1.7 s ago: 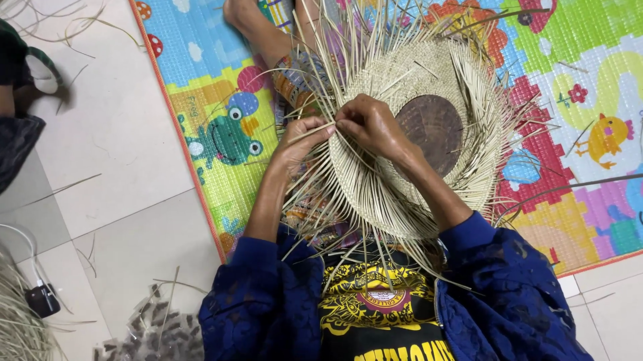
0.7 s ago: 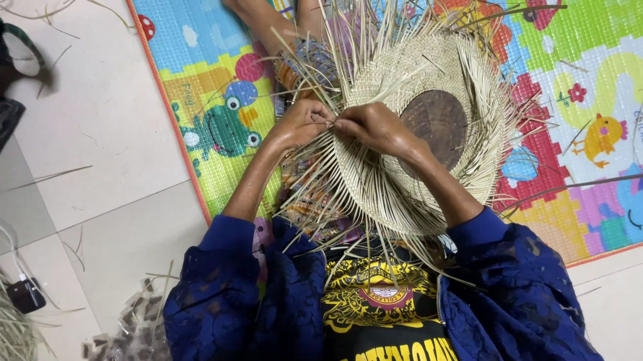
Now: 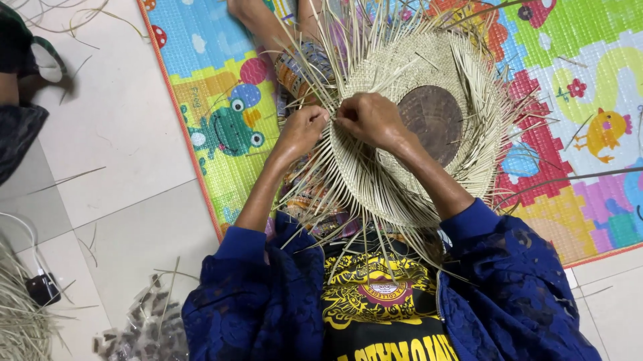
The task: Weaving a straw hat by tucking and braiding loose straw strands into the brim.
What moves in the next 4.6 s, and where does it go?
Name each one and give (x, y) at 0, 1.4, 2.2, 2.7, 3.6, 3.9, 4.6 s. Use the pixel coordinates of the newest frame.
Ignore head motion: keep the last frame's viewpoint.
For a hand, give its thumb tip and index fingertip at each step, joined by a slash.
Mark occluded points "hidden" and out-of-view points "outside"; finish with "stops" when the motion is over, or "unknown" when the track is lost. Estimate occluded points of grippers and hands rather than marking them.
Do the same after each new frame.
left hand: (324, 119)/(329, 119) (332, 125)/(328, 128) (332, 119)/(333, 113) (327, 118)/(331, 122) (337, 115)/(328, 121) (341, 120)/(330, 111) (343, 144)/(333, 140)
right hand: (343, 120)/(346, 119) (334, 113)/(333, 109) (337, 120)/(338, 114) (337, 111)/(338, 107) (371, 168)/(360, 165) (403, 120)/(401, 111) (422, 124)/(433, 97)

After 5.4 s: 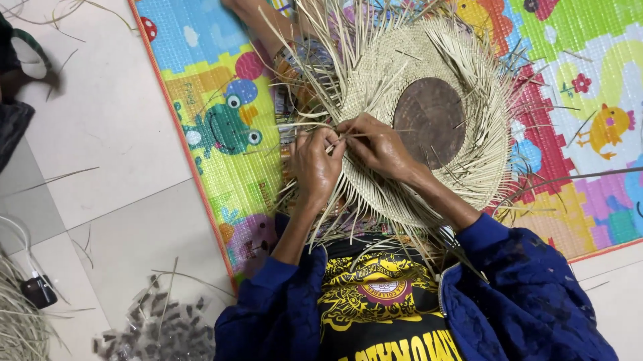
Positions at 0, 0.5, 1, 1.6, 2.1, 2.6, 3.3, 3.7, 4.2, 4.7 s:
right hand: (349, 141)/(346, 134) (351, 142)/(342, 136) (350, 160)/(348, 157) (365, 146)/(367, 146) (344, 148)/(349, 152) (347, 143)/(348, 139) (367, 95)/(371, 100) (349, 137)/(341, 140) (343, 142)/(340, 132) (353, 150)/(348, 148)

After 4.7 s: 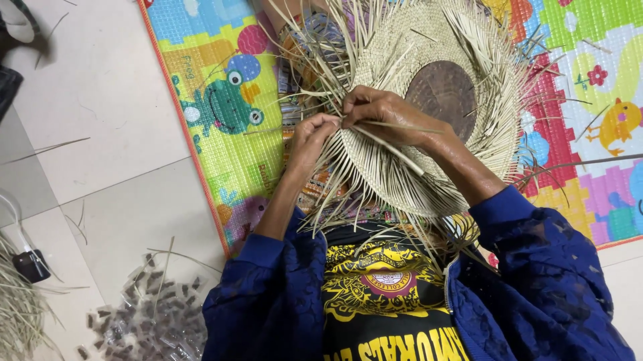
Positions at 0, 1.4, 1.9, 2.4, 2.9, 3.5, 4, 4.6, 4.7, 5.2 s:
woven straw hat with brown round center: (430, 106) (429, 108) (431, 110) (431, 108) (429, 108) (430, 111) (435, 110) (425, 120) (427, 116) (428, 111)
left hand: (334, 125)/(340, 124) (335, 120)/(340, 125) (337, 117)/(338, 127) (339, 114)/(340, 112) (336, 112)/(330, 112) (341, 117)/(332, 118) (345, 122)/(333, 120) (346, 112)/(305, 93) (348, 117)/(310, 98) (335, 115)/(335, 120)
right hand: (356, 134)/(352, 131) (346, 114)/(345, 115) (345, 95)/(338, 91) (349, 116)/(346, 105) (347, 134)/(345, 130) (350, 121)/(343, 110) (356, 116)/(348, 107) (358, 130)/(343, 121) (354, 113)/(351, 109) (347, 113)/(350, 107)

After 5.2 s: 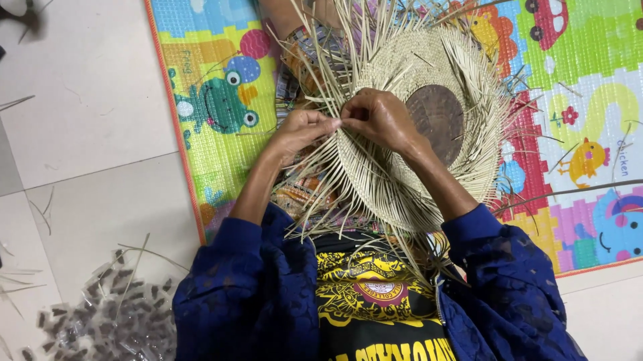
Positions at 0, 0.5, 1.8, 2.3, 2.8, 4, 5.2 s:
left hand: (334, 124)/(332, 129) (336, 131)/(336, 132) (338, 128)/(339, 134) (333, 129)/(337, 133) (334, 124)/(334, 122) (336, 121)/(336, 120) (342, 122)/(330, 116)
right hand: (344, 124)/(347, 118) (341, 141)/(354, 141) (345, 131)/(337, 117) (342, 132)/(339, 130) (341, 119)/(338, 107) (350, 119)/(346, 109) (350, 125)/(345, 115)

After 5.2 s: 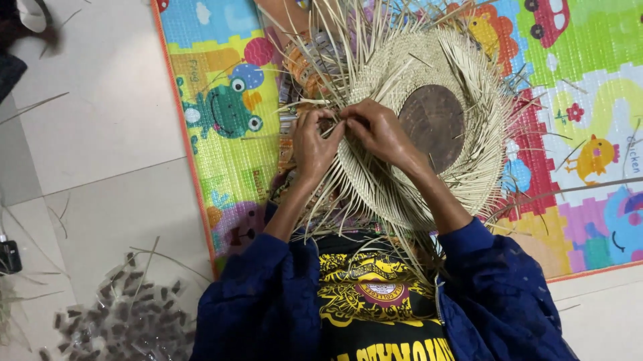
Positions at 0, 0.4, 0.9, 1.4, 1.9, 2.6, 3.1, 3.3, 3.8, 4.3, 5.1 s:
woven straw hat with brown round center: (422, 128) (422, 128) (428, 128) (442, 136) (448, 118) (444, 128) (434, 128) (430, 127) (425, 127) (426, 128) (430, 132)
left hand: (342, 123)/(330, 118) (344, 125)/(332, 119) (342, 129)/(336, 128) (354, 130)/(356, 124) (355, 140)/(350, 125) (343, 129)/(341, 132) (343, 127)/(347, 123) (339, 126)/(342, 121) (340, 128)/(343, 122) (347, 128)/(346, 126) (343, 134)/(348, 129)
right hand: (349, 126)/(344, 116) (357, 127)/(343, 114) (359, 133)/(350, 118) (350, 176)/(347, 174) (319, 192)/(319, 191) (305, 189)/(306, 185) (408, 84)/(390, 83) (365, 108)/(354, 115) (355, 132)/(358, 127) (361, 119)/(367, 118) (347, 123)/(350, 113)

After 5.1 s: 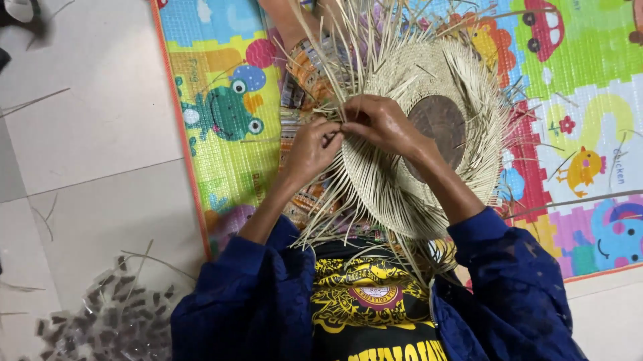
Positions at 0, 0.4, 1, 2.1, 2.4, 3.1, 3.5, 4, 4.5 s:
left hand: (338, 138)/(343, 133) (339, 131)/(340, 131) (336, 131)/(339, 128) (335, 122)/(333, 126) (340, 124)/(339, 121) (339, 118)/(333, 130) (342, 123)/(339, 124) (341, 126)/(338, 126) (339, 125)/(335, 114)
right hand: (343, 127)/(346, 118) (346, 129)/(344, 127) (346, 130)/(340, 104) (356, 109)/(353, 101) (352, 126)/(350, 120) (386, 178)/(376, 176) (350, 125)/(345, 115) (351, 128)/(339, 116) (345, 131)/(347, 123)

